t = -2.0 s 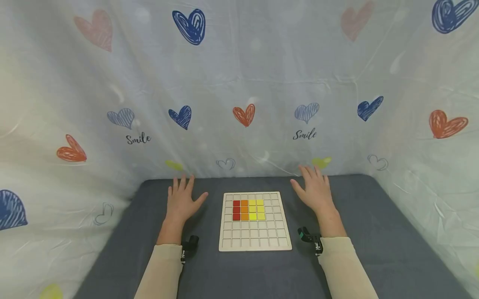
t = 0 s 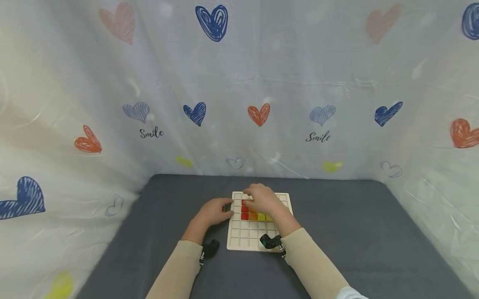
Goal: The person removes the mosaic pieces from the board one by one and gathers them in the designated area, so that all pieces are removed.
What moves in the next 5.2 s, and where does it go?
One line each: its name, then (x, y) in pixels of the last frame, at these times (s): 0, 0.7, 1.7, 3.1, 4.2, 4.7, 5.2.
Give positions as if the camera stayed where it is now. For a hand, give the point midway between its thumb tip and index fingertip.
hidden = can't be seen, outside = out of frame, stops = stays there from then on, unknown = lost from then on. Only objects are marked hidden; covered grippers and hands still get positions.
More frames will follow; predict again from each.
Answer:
red square mosaic tile: (244, 203) (244, 202) (249, 194) (288, 183) (298, 199) (296, 203) (295, 203)
right hand: (241, 198) (245, 202) (250, 194) (290, 183) (300, 199) (298, 203) (296, 199)

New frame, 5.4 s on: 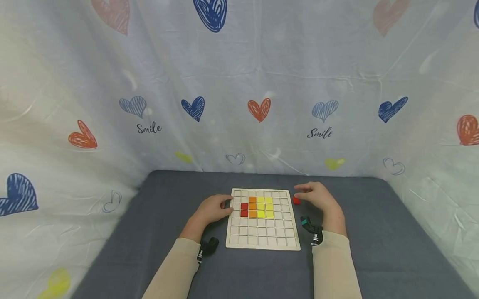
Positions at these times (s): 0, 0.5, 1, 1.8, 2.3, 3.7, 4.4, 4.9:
orange square mosaic tile: (253, 199) (253, 199) (253, 199) (252, 200) (252, 199) (254, 193) (266, 187) (281, 180)
right hand: (294, 192) (272, 186) (255, 190) (252, 200) (252, 199) (256, 194) (266, 187) (282, 181)

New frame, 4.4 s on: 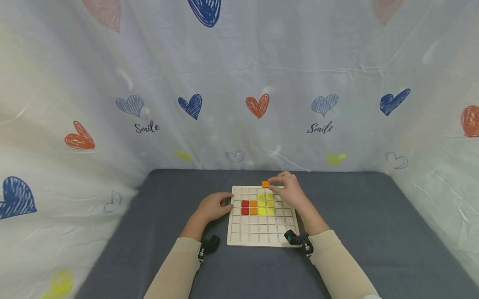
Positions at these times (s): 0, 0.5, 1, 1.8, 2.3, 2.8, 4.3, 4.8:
orange square mosaic tile: (266, 184) (281, 177) (298, 175) (310, 192) (307, 196) stops
right hand: (266, 185) (283, 178) (300, 176) (312, 191) (308, 196) (309, 191) (275, 175) (266, 180)

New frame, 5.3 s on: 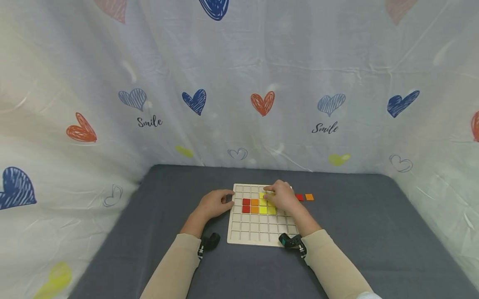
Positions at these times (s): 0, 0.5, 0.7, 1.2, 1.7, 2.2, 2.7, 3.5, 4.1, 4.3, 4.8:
yellow square mosaic tile: (262, 196) (263, 196) (263, 195) (262, 195) (262, 194) (266, 185) (278, 176) (307, 171) (318, 176) (322, 179) (324, 188)
right hand: (262, 193) (262, 195) (262, 195) (262, 194) (262, 194) (267, 186) (279, 177) (309, 172) (319, 176) (323, 179) (325, 188)

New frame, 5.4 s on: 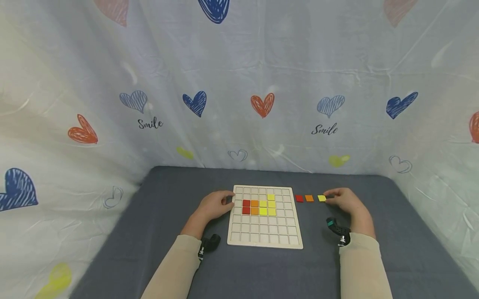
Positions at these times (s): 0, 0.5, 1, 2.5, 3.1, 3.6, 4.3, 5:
yellow square mosaic tile: (271, 198) (271, 198) (271, 198) (271, 198) (271, 197) (271, 196) (273, 186) (296, 175)
right hand: (324, 198) (323, 198) (318, 185) (270, 192) (271, 197) (270, 196) (274, 186) (297, 175)

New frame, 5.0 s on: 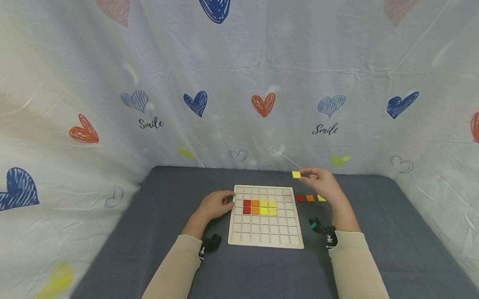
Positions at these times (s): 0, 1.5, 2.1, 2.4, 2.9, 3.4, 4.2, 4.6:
yellow square mosaic tile: (296, 174) (337, 187) (335, 197) stops
right hand: (298, 175) (339, 187) (338, 198) (338, 197) (331, 182) (322, 172) (275, 173) (259, 183)

